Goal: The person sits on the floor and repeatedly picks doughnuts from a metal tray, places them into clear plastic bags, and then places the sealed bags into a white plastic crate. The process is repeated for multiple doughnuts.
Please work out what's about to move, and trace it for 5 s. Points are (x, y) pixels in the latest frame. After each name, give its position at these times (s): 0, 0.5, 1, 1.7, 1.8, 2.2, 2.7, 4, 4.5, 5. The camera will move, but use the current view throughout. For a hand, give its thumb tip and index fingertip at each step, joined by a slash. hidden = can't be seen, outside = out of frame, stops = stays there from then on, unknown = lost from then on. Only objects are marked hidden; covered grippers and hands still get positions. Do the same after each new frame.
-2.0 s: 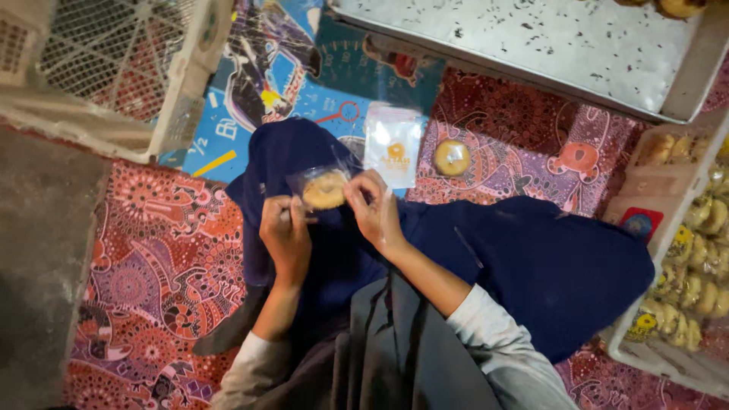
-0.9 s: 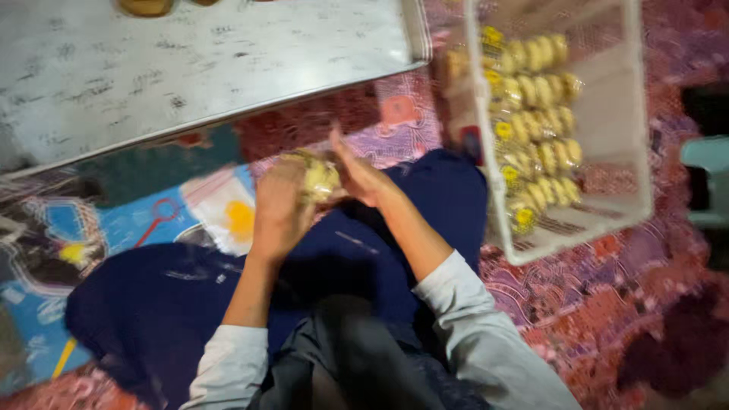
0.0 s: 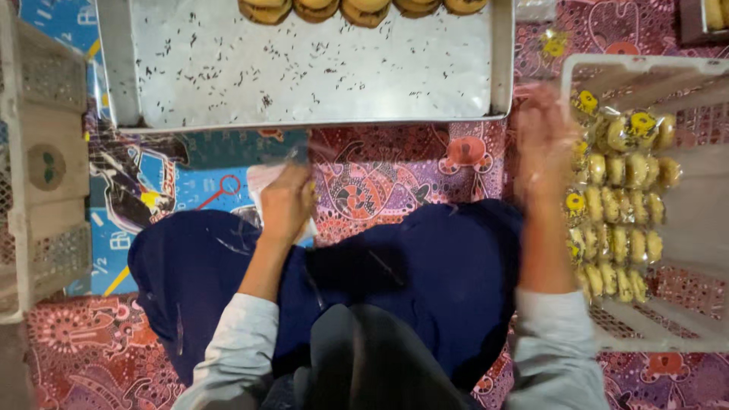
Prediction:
chocolate sprinkle doughnut: hidden hidden outside (326, 3) (295, 112) (253, 144) (217, 283) (217, 308) (217, 302) (203, 298)
clear plastic bag with yellow logo: hidden (305, 181) (237, 117) (199, 93) (208, 98) (262, 140) (226, 271) (229, 290) (216, 289) (203, 290)
left hand: (305, 186)/(308, 178) (287, 169)/(269, 148) (251, 143)/(221, 116) (160, 98)/(190, 74) (163, 106)/(193, 78) (224, 165)/(255, 121) (207, 280)/(215, 272) (196, 306)/(202, 295) (171, 306)/(184, 286) (185, 302)/(189, 307)
right hand: (577, 112)/(560, 90) (323, 199)/(315, 180) (284, 177)/(272, 146) (344, 30)/outside (322, 128)/(333, 73) (262, 179)/(277, 125) (240, 265)/(236, 255) (246, 263)/(240, 244) (244, 281)/(238, 270) (221, 274)/(231, 274)

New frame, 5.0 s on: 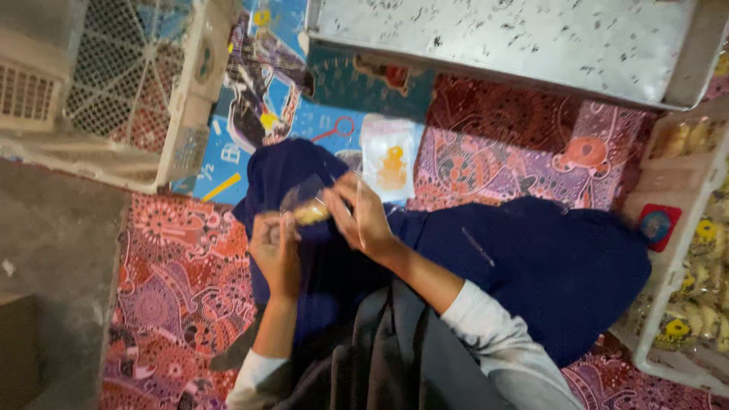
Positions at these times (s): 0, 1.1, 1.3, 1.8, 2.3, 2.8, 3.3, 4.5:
chocolate sprinkle doughnut: (312, 212) (477, 157) stops
chocolate sprinkle doughnut: outside outside outside outside outside (437, 39) (390, 98) (314, 197)
clear plastic bag with yellow logo: (312, 205) (477, 157) stops
clear plastic bag with yellow logo: hidden (432, 135) (431, 141) (480, 79) outside outside (374, 101) (309, 191)
left hand: (289, 213)/(289, 219) (410, 120)/(399, 100) (406, 122)/(402, 121) (435, 136)/(434, 114) (320, 16)/(336, 15) (298, 14)/outside (399, 155)/(359, 103) (307, 202)/(305, 187)
right hand: (333, 194)/(339, 198) (429, 117)/(426, 113) (425, 126)/(422, 119) (428, 132)/(439, 101) outside (436, 58)/(454, 1) (395, 130)/(410, 74) (359, 211)/(354, 181)

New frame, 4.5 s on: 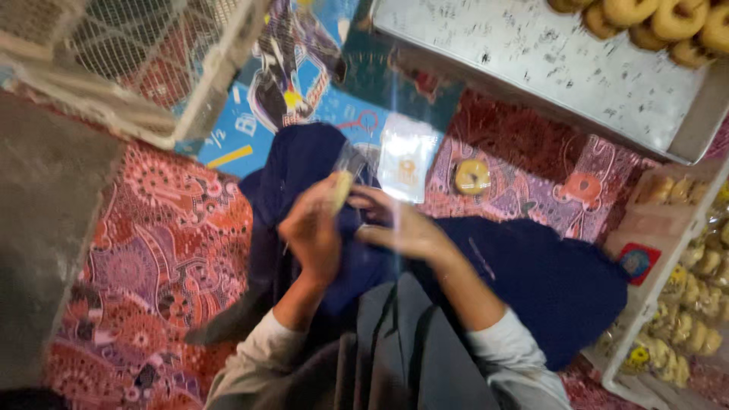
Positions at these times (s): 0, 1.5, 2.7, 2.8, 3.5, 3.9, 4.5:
chocolate sprinkle doughnut: (341, 191) (474, 173) (705, 253) (696, 245) outside stops
clear plastic bag with yellow logo: (346, 182) (469, 174) (702, 253) (693, 245) outside stops
clear plastic bag with yellow logo: hidden hidden hidden hidden (519, 116) (541, 88) (469, 16)
left hand: (324, 198)/(325, 182) (468, 178)/(458, 179) (406, 146)/(405, 144) (418, 144)/(420, 141) (508, 123)/(508, 78) (519, 134)/(527, 110) outside
right hand: (367, 216)/(364, 185) (487, 170)/(492, 165) outside outside (537, 147)/(543, 126) (529, 137)/(558, 89) (496, 28)/(492, 14)

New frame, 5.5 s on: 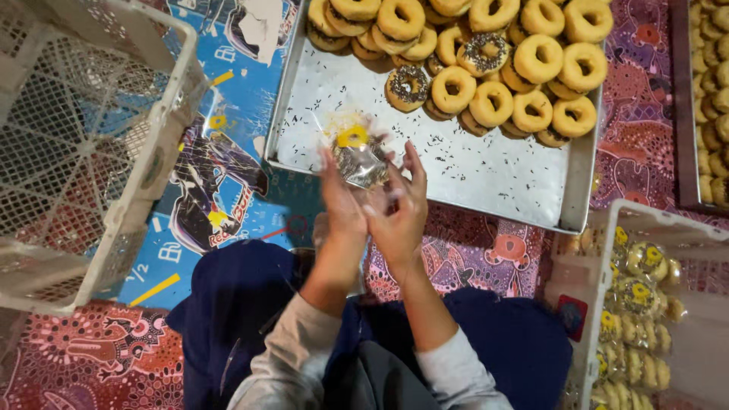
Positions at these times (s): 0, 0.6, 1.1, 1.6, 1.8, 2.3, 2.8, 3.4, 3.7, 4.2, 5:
chocolate sprinkle doughnut: (360, 162) (305, 258) (263, 359) (264, 344) (289, 342) (259, 300) (382, 247) (398, 275) stops
chocolate sprinkle doughnut: (408, 87) (408, 87) (408, 87) (408, 87) (408, 87) (408, 87) (408, 87) (408, 87) (408, 87) (408, 87) (336, 226)
clear plastic bag with yellow logo: (357, 153) (305, 253) (269, 337) (267, 326) (286, 329) (259, 298) (382, 247) (398, 275) stops
clear plastic bag with yellow logo: hidden hidden hidden hidden hidden hidden hidden (341, 258) (350, 267) (359, 215) (271, 173)
left hand: (322, 151)/(357, 126) (342, 308)/(336, 296) (252, 328)/(258, 315) (249, 343)/(248, 323) (233, 334)/(240, 312) (233, 330)/(240, 335) (342, 249)/(339, 235) (343, 242)/(349, 233) (340, 238)/(327, 206) (354, 233)/(326, 195) (225, 172)/(252, 159)
right hand: (361, 194)/(385, 156) (331, 273)/(327, 238) (269, 348)/(268, 339) (303, 329)/(297, 293) (292, 335)/(282, 312) (299, 304)/(299, 309) (393, 237)/(393, 231) (361, 226)/(374, 210) (365, 246)/(367, 232) (372, 252)/(370, 226) (338, 240)/(344, 196)

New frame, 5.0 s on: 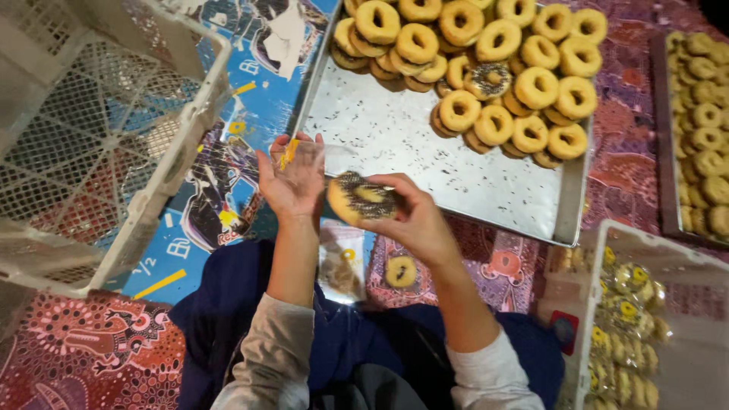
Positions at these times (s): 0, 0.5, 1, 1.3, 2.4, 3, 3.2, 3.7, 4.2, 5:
chocolate sprinkle doughnut: (400, 272) (400, 272) (400, 272) (400, 272) (400, 272) (401, 273) (402, 273) (441, 288) (642, 349) hidden
chocolate sprinkle doughnut: (363, 199) (377, 204) (305, 332) (267, 353) (277, 305) (393, 269) (403, 265) (439, 284) (657, 358) (610, 343)
clear plastic bag with yellow logo: (400, 272) (400, 272) (400, 272) (400, 272) (400, 272) (401, 273) (402, 273) (441, 288) (642, 349) hidden
clear plastic bag with yellow logo: (298, 156) (369, 188) (308, 315) (274, 324) (277, 301) (392, 268) (403, 265) (438, 283) (656, 358) (610, 343)
left hand: (256, 152)/(283, 142) (373, 233)/(355, 189) (289, 314)/(292, 307) (250, 310)/(258, 303) (245, 310)/(252, 310) (376, 282)/(369, 274) (400, 266)/(388, 261) (429, 309)/(434, 282) (338, 242)/(333, 232) (340, 237)/(340, 237)
right hand: (363, 214)/(369, 178) (366, 210)/(385, 175) (317, 315)/(315, 296) (272, 336)/(273, 326) (301, 284)/(293, 282) (396, 261)/(399, 250) (412, 255)/(418, 250) (459, 272)/(438, 265) (688, 369)/(658, 342) (387, 244)/(398, 229)

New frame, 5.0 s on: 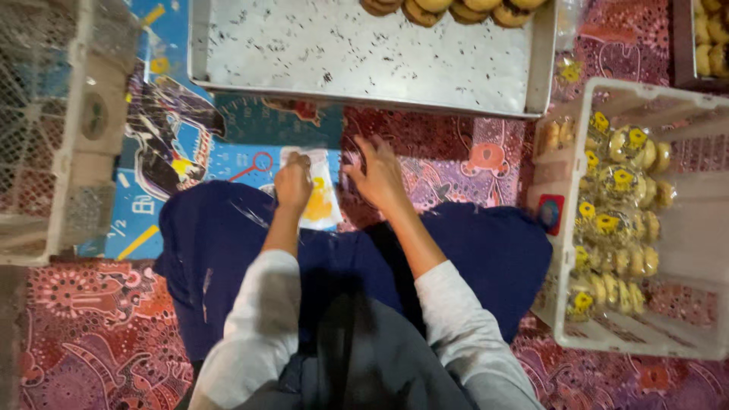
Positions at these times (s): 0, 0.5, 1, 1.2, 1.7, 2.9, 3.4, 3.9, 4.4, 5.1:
chocolate sprinkle doughnut: hidden hidden hidden outside outside (208, 289) (210, 283) (227, 270) (199, 230) (346, 183)
clear plastic bag with yellow logo: (314, 188) (313, 144) (306, 103) (276, 65) (264, 44) (225, 257) (232, 261) (231, 255) (210, 223) (349, 182)
left hand: (309, 164)/(311, 164) (301, 138)/(291, 119) (310, 101)/(290, 68) (253, 40)/(258, 43) (227, 37)/(249, 22) (212, 247)/(221, 239) (203, 255)/(209, 243) (191, 255)/(209, 246) (175, 239)/(185, 242) (312, 198)/(307, 191)
right hand: (350, 158)/(361, 140) (342, 165)/(347, 143) (340, 151)/(333, 128) (386, 36)/(404, 38) outside (219, 273)/(225, 267) (276, 204)/(266, 183) (252, 240)/(243, 236) (231, 209)/(233, 216) (354, 178)/(359, 178)

